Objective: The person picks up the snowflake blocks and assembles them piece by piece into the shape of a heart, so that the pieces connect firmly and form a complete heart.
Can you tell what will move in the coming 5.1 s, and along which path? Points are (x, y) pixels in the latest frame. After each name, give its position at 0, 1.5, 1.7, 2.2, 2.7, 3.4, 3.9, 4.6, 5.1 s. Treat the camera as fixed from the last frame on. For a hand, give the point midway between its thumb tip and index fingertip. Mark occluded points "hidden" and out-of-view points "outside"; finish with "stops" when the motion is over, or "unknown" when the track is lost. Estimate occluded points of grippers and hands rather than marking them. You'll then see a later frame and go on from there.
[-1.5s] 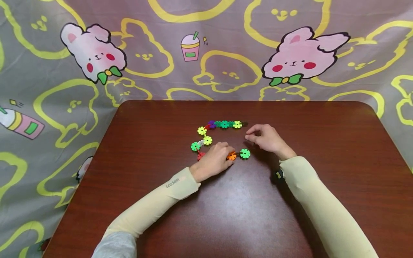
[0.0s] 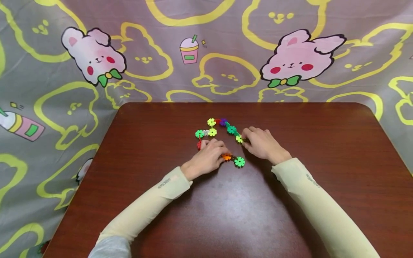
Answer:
colorful snowflake block chain: (213, 133) (222, 130) (222, 130) (223, 130) (225, 130) (231, 130) stops
left hand: (227, 158) (224, 167) (224, 166) (223, 166) (223, 165) (222, 164) stops
right hand: (243, 142) (233, 157) (234, 157) (233, 156) (234, 156) stops

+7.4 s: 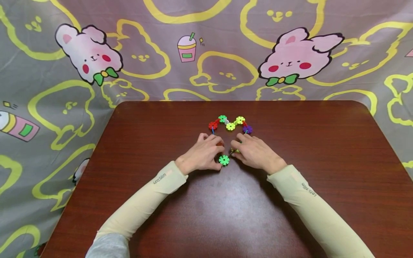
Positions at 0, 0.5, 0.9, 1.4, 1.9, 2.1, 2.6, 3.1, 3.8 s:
colorful snowflake block chain: (231, 128) (231, 128) (234, 126) (237, 126) stops

